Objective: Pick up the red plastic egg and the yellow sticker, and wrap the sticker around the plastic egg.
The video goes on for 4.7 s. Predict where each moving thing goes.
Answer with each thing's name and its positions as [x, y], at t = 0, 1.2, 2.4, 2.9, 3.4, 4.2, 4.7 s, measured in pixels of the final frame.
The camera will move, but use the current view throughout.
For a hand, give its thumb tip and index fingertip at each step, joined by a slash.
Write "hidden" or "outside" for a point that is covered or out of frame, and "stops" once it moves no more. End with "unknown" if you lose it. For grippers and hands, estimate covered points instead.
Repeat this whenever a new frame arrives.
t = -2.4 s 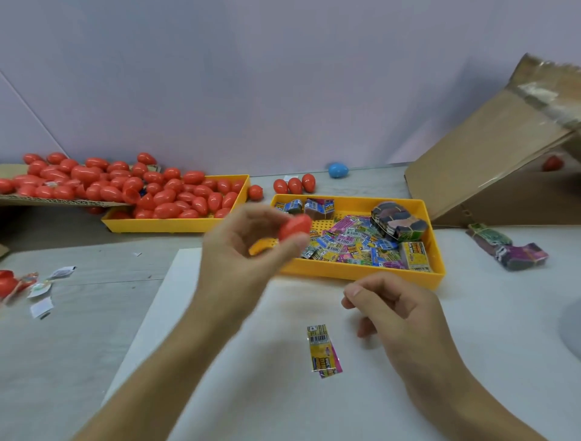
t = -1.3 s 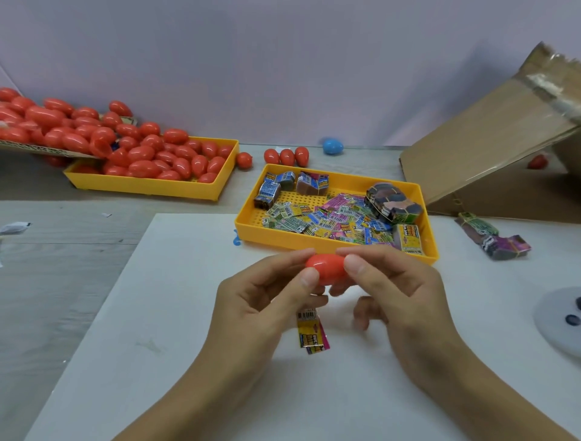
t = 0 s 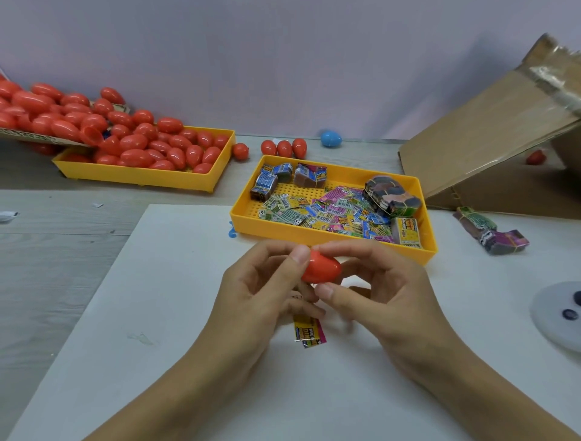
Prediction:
red plastic egg: [320, 267] [290, 242] [291, 248] [290, 253] [293, 255] [293, 255] [282, 250]
yellow sticker: [306, 325] [305, 316] [320, 278] [324, 282] [332, 277] [336, 262] [329, 270]
left hand: [310, 253]/[316, 256] [295, 259]/[283, 222] [315, 278]/[327, 266] [326, 285]/[322, 277] [317, 283]/[318, 286] [326, 283]/[332, 280] [304, 281]/[302, 279]
right hand: [318, 290]/[318, 252] [305, 338]/[295, 301] [331, 276]/[319, 281] [329, 288]/[325, 276] [338, 283]/[324, 289] [354, 274]/[321, 262] [339, 296]/[344, 244]

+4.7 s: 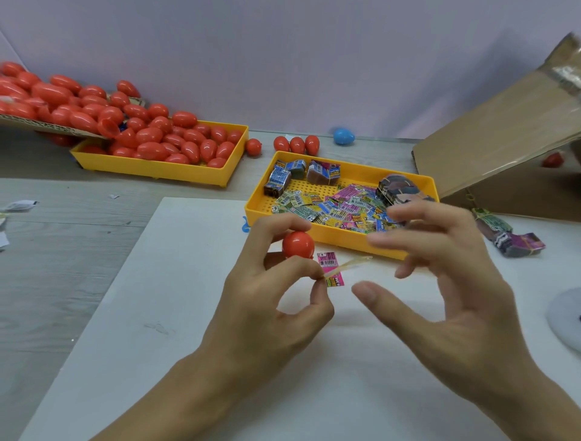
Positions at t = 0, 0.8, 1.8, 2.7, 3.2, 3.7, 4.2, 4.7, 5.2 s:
red plastic egg: [298, 246] [312, 253] [313, 246] [332, 269] [320, 262] [322, 257] [316, 255] [330, 269] [326, 270]
yellow sticker: [346, 266] [352, 270] [349, 286] [354, 291] [351, 291] [376, 265] [365, 269] [363, 267] [355, 267]
left hand: [320, 278]/[317, 275] [351, 287]/[351, 273] [346, 302]/[340, 268] [366, 328]/[344, 308] [343, 291]/[339, 289] [323, 275]/[331, 279] [320, 271]/[289, 269] [327, 268]/[337, 253] [350, 289]/[342, 238]
right hand: [357, 292]/[365, 241] [355, 280]/[353, 293] [353, 300]/[351, 315] [363, 291]/[355, 285] [367, 290]/[366, 285] [387, 261]/[382, 273] [378, 265]/[371, 274] [377, 270]/[365, 271] [367, 271]/[359, 277]

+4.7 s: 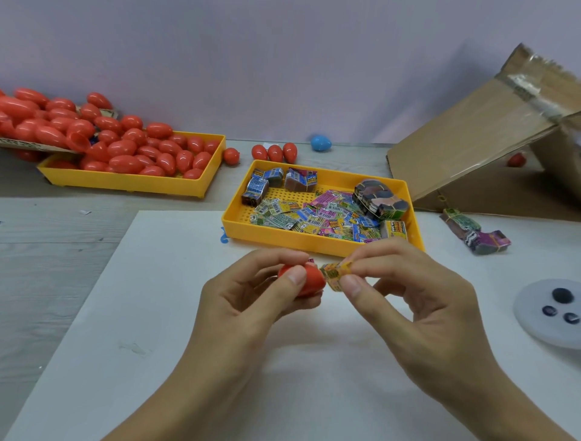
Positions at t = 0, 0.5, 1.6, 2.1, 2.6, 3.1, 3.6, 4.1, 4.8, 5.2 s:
red plastic egg: [304, 278] [300, 279] [303, 280] [307, 285] [300, 277] [307, 285] [302, 288] [299, 276] [310, 282] [319, 288]
yellow sticker: [336, 275] [328, 275] [334, 279] [334, 278] [332, 279] [334, 277] [330, 284] [320, 278] [336, 285] [347, 292]
left hand: [300, 277]/[310, 262] [324, 297]/[314, 247] [319, 297]/[319, 255] [320, 297]/[321, 260] [305, 289]/[308, 257] [328, 304]/[320, 266] [321, 294]/[319, 274] [298, 279]/[308, 253] [316, 295]/[321, 263] [328, 305]/[324, 264]
right hand: [349, 277]/[339, 278] [339, 278]/[332, 284] [346, 282]/[341, 283] [338, 284]/[338, 287] [345, 281]/[336, 281] [341, 287]/[333, 286] [326, 293]/[329, 290] [344, 282]/[327, 270] [351, 281]/[338, 268] [356, 261]/[332, 287]

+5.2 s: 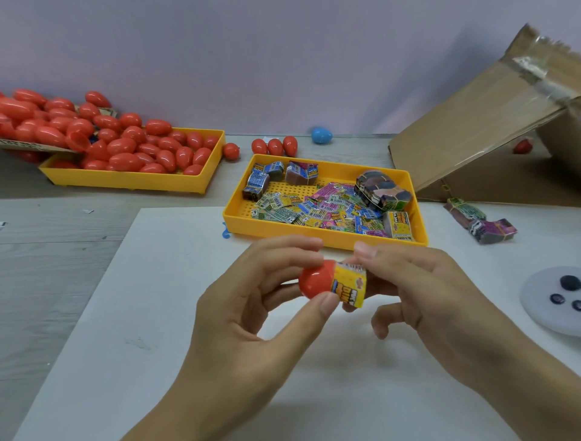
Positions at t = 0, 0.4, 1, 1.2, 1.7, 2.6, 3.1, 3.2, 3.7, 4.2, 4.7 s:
red plastic egg: [320, 280] [325, 282] [328, 278] [328, 277] [333, 274] [335, 286] [312, 266] [313, 274] [313, 276] [314, 273] [320, 282]
yellow sticker: [349, 284] [350, 292] [348, 291] [348, 291] [349, 286] [345, 298] [319, 267] [322, 271] [316, 276] [320, 272] [330, 278]
left hand: [330, 297]/[325, 256] [330, 299]/[332, 261] [324, 291]/[325, 245] [325, 289]/[324, 240] [332, 295]/[328, 229] [324, 298]/[341, 254] [320, 289]/[308, 223] [333, 295]/[321, 230] [325, 297]/[320, 249] [322, 299]/[319, 249] [331, 310]/[313, 206]
right hand: [358, 252]/[334, 279] [350, 268]/[331, 289] [349, 266]/[331, 279] [351, 273]/[333, 284] [353, 264]/[316, 258] [351, 281]/[333, 274] [341, 280]/[330, 272] [339, 285]/[326, 270] [337, 286]/[334, 262] [345, 277]/[331, 262] [329, 291]/[314, 277]

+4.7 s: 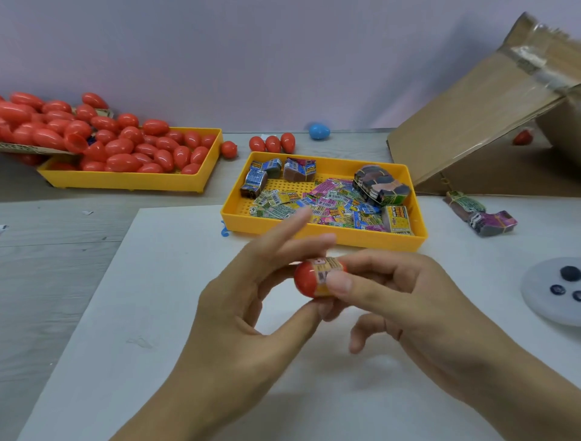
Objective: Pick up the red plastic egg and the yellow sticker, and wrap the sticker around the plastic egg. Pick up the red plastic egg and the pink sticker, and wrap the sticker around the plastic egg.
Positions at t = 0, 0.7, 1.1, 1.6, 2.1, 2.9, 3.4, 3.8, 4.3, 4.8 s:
red plastic egg: [318, 277] [331, 261] [321, 262] [453, 158] outside hidden hidden hidden hidden hidden
yellow sticker: [327, 274] [336, 260] [324, 261] [453, 158] hidden hidden hidden hidden hidden hidden
red plastic egg: [199, 155] [199, 155] [199, 155] [199, 155] [199, 155] [199, 155] [197, 159] [287, 214] [316, 252] [312, 248]
left hand: [329, 305]/[308, 202] [312, 291]/[295, 203] [317, 291]/[314, 250] [290, 271]/[268, 228] [302, 274]/[300, 254] [172, 146]/[186, 120] [188, 166]/[202, 150] [323, 223]/[285, 203] [323, 255]/[300, 217] [289, 226]/[317, 236]
right hand: [326, 286]/[312, 272] [330, 287]/[331, 245] [355, 264]/[334, 232] [440, 181]/[477, 139] outside [312, 266]/[296, 270] [314, 261]/[300, 263] [308, 265]/[310, 241] [313, 280]/[315, 240] [318, 271]/[312, 233]

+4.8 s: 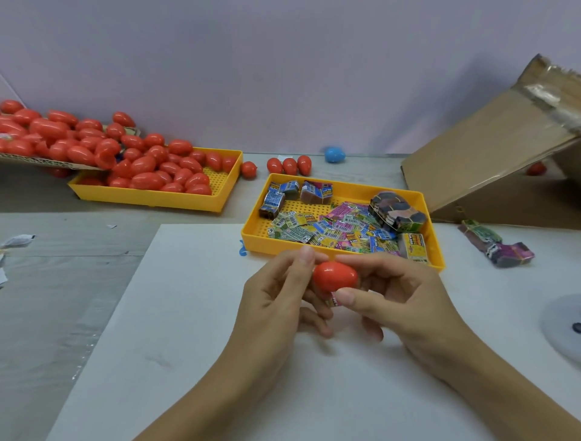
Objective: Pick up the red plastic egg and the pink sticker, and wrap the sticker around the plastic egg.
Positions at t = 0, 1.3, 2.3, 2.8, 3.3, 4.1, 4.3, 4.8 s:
pink sticker: [332, 301] [332, 301] [332, 301] [332, 301] [332, 301] [332, 301] [324, 294] [332, 280]
red plastic egg: [335, 276] [339, 271] [332, 279] [334, 282] [330, 276] [290, 243] [291, 247] [298, 254]
left hand: [313, 254]/[339, 264] [332, 286]/[316, 242] [322, 260]/[336, 268] [337, 300]/[319, 242] [324, 264]/[325, 269] [295, 253]/[286, 226] [290, 249]/[288, 227] [318, 284]/[327, 270]
right hand: [338, 298]/[333, 259] [349, 277]/[339, 257] [329, 300]/[329, 266] [346, 273]/[339, 269] [343, 290]/[334, 274] [334, 292]/[335, 272] [322, 304]/[320, 286] [348, 278]/[343, 291]

